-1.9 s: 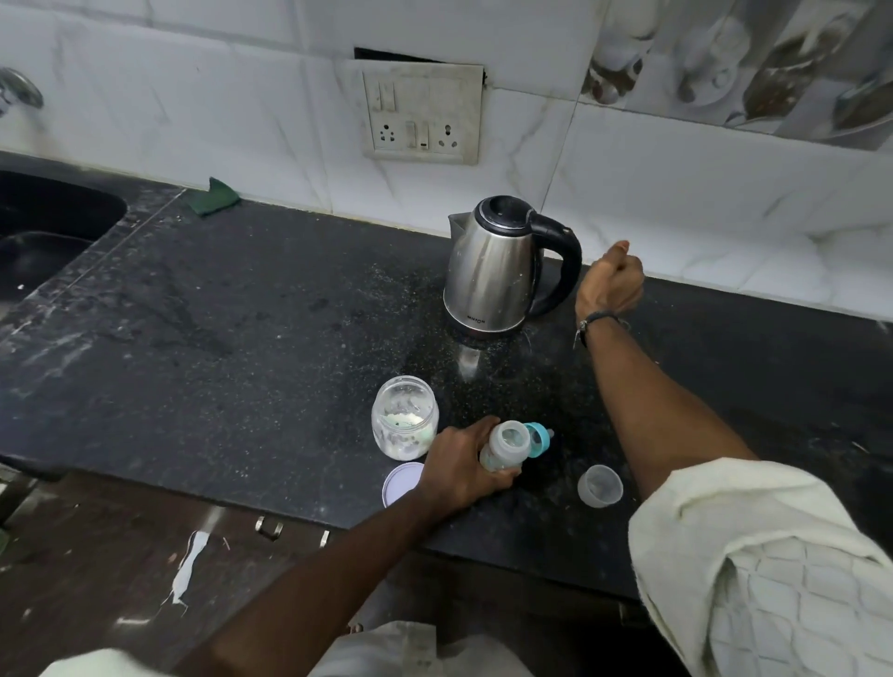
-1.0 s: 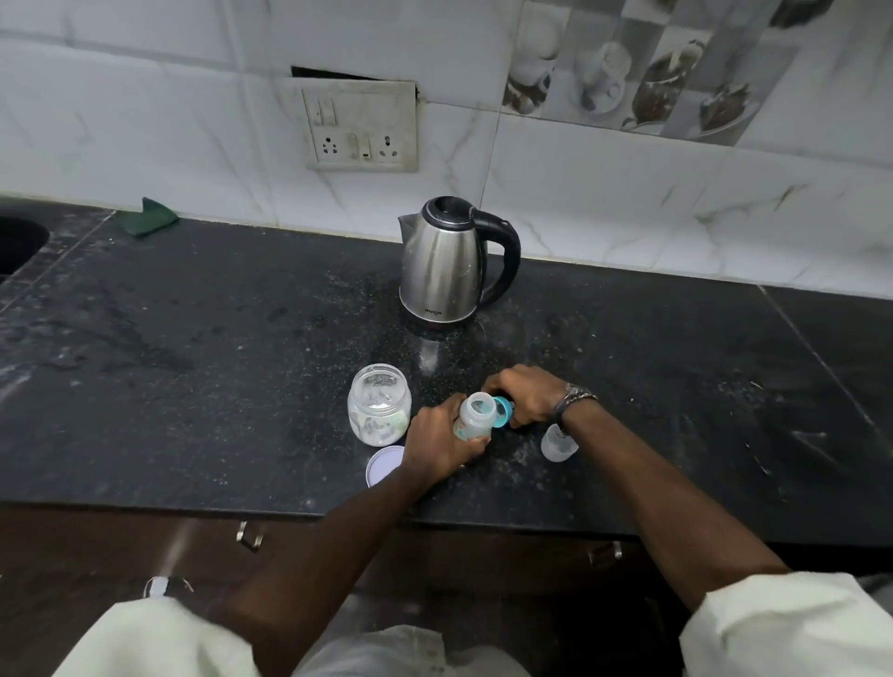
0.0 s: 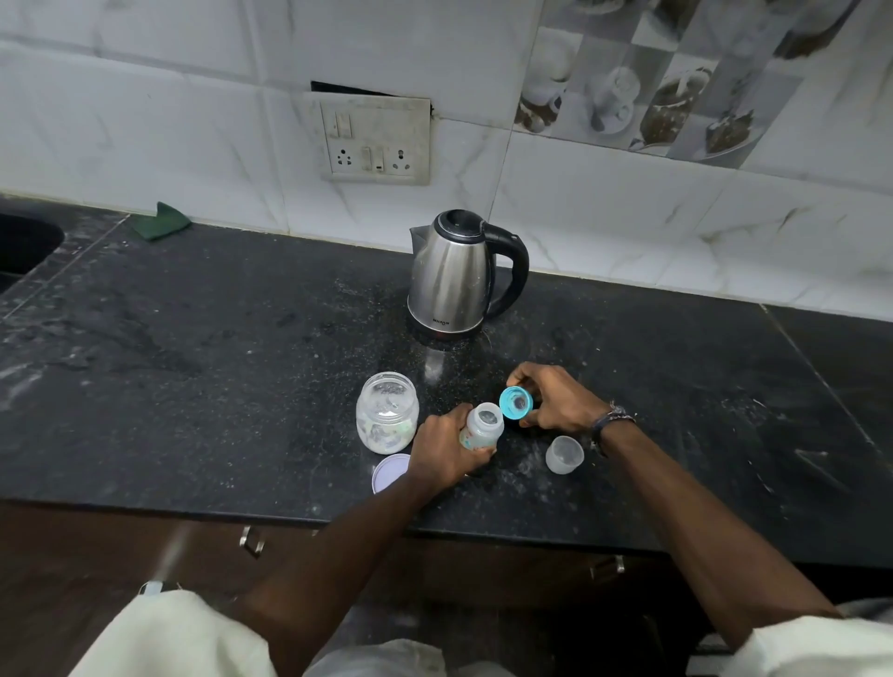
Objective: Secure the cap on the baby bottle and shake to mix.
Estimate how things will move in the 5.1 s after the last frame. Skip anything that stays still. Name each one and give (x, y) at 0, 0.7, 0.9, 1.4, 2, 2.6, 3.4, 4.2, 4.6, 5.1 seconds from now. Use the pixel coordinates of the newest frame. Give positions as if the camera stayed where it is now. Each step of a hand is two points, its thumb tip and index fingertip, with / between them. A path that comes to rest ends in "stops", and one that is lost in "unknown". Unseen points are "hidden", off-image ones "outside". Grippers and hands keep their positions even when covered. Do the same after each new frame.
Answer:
blue screw ring with nipple: (518, 402) (490, 411) (487, 412) (485, 413) (483, 408) (483, 406) (487, 413) stops
clear plastic bottle cap: (564, 455) (564, 455) (564, 455) (564, 455) (564, 455) hidden hidden hidden (556, 453) (550, 436)
right hand: (523, 427)/(513, 388) (500, 433)/(477, 399) (499, 431)/(480, 403) (494, 434)/(475, 406) (465, 413)/(505, 400) (468, 408)/(503, 403) (472, 426)/(499, 412) (479, 434)/(509, 412) (543, 478)/(567, 436) (534, 453)/(551, 430)

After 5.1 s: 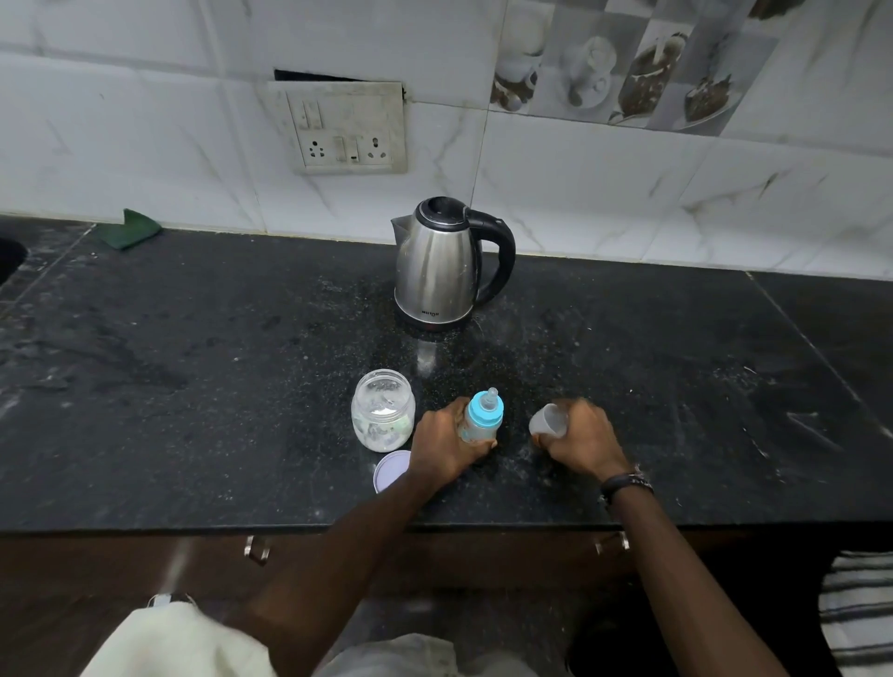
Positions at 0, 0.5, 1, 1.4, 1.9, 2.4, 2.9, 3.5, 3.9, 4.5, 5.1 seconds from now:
clear baby bottle: (477, 429) (477, 429) (477, 430) (477, 429) (477, 428) (474, 426) (492, 417) (506, 394) (525, 394) (509, 390) (505, 393)
blue screw ring with nipple: (487, 408) (485, 408) (485, 410) (481, 414) (481, 414) (483, 410) (497, 399) (530, 370) (529, 361) stops
clear plastic bottle cap: (548, 422) (536, 401) (499, 388) (486, 400) (486, 401) (486, 399) (498, 386) (541, 353) (528, 340) stops
left hand: (496, 444)/(475, 402) (498, 443)/(476, 403) (498, 440)/(477, 408) (495, 441)/(477, 412) (498, 439)/(478, 408) (484, 422)/(453, 348) (313, 391)/(297, 363) (325, 425)/(316, 418) stops
right hand: (534, 440)/(550, 416) (525, 417)/(546, 366) (500, 401)/(487, 357) (489, 415)/(474, 383) (489, 419)/(471, 378) (482, 431)/(496, 364) (475, 423)/(497, 392) (493, 398)/(516, 380) (499, 389)/(526, 374) (498, 395)/(515, 372) (493, 397)/(513, 383)

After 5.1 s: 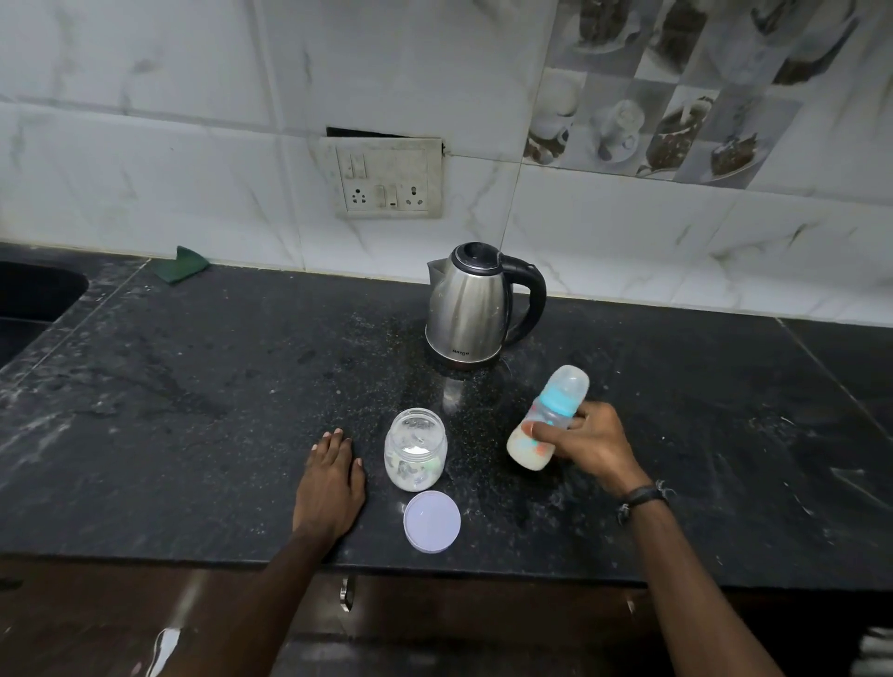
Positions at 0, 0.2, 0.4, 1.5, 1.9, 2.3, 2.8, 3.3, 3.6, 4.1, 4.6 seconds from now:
clear baby bottle: (539, 437) (541, 437) (552, 444) (577, 429) (581, 456) (567, 449) (567, 442) (567, 433) (571, 442) (564, 442) (558, 434)
blue screw ring with nipple: (560, 401) (560, 399) (561, 401) (584, 390) (575, 412) (567, 405) (575, 398) (575, 391) (572, 397) (565, 397) (566, 393)
clear plastic bottle cap: (568, 382) (567, 381) (563, 382) (587, 370) (573, 392) (566, 385) (579, 380) (578, 370) (573, 377) stops
right hand: (527, 440)/(546, 426) (526, 435)/(543, 424) (529, 432)/(548, 425) (551, 422)/(577, 412) (554, 449)/(572, 431) (540, 439)/(566, 419) (540, 430)/(575, 423) (546, 422)/(575, 414) (544, 428)/(574, 416) (548, 435)/(564, 416) (536, 426)/(564, 411)

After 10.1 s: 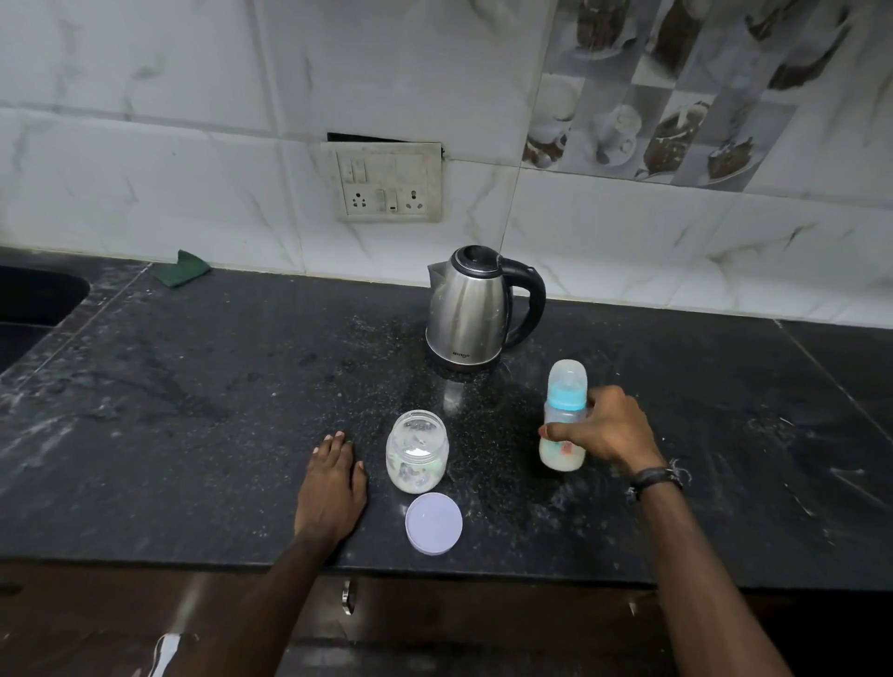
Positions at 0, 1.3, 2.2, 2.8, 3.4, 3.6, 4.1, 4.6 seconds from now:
clear baby bottle: (562, 438) (556, 437) (559, 444) (565, 453) (553, 441) (550, 442) (564, 454) (563, 465)
blue screw ring with nipple: (567, 396) (568, 398) (566, 400) (563, 409) (566, 399) (564, 399) (564, 409) (562, 420)
clear plastic bottle cap: (568, 377) (572, 379) (567, 380) (562, 388) (570, 379) (570, 379) (562, 389) (559, 399)
right hand: (541, 432)/(574, 416) (538, 434)/(564, 419) (540, 437)/(568, 421) (544, 451)/(560, 431) (538, 439)/(555, 425) (538, 441)/(553, 427) (543, 449)/(560, 433) (542, 459)/(559, 443)

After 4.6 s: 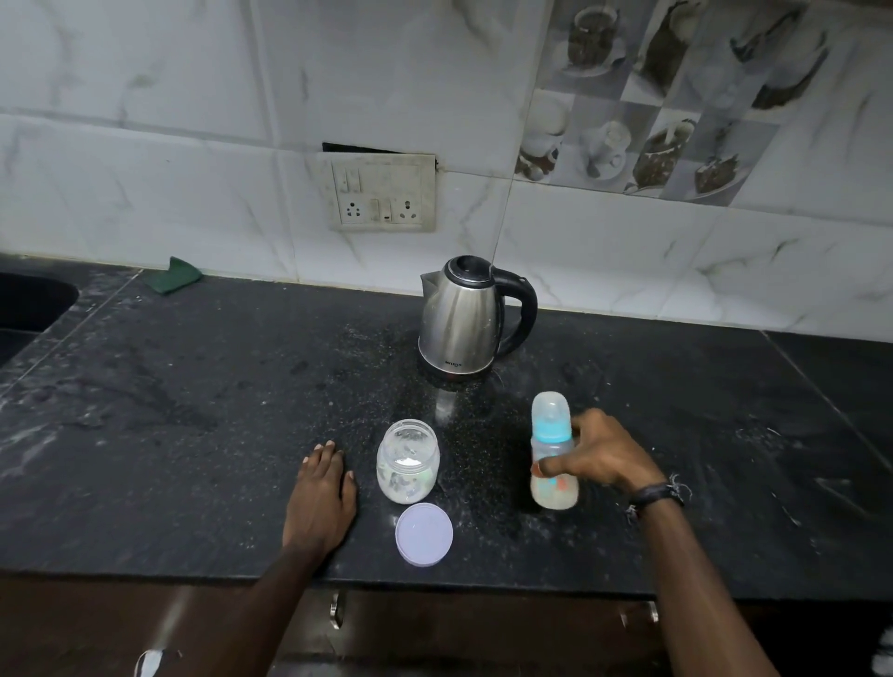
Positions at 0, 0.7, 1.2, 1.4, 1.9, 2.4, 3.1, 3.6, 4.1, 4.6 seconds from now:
clear baby bottle: (554, 475) (551, 460) (560, 449) (563, 450) (560, 460) (566, 450) (568, 451) (558, 458) stops
blue screw ring with nipple: (553, 430) (559, 419) (565, 407) (568, 408) (560, 416) (569, 409) (569, 409) (561, 415) stops
clear plastic bottle cap: (550, 409) (561, 398) (568, 388) (568, 388) (561, 396) (569, 388) (569, 389) (563, 395) (565, 396) (557, 399)
right hand: (533, 469)/(549, 453) (532, 453)/(557, 440) (536, 443)/(565, 427) (539, 444)/(567, 425) (535, 450)/(565, 432) (538, 445)/(572, 425) (541, 446)/(574, 424) (537, 451)/(564, 432) (533, 449)/(566, 428) (529, 455)/(561, 435)

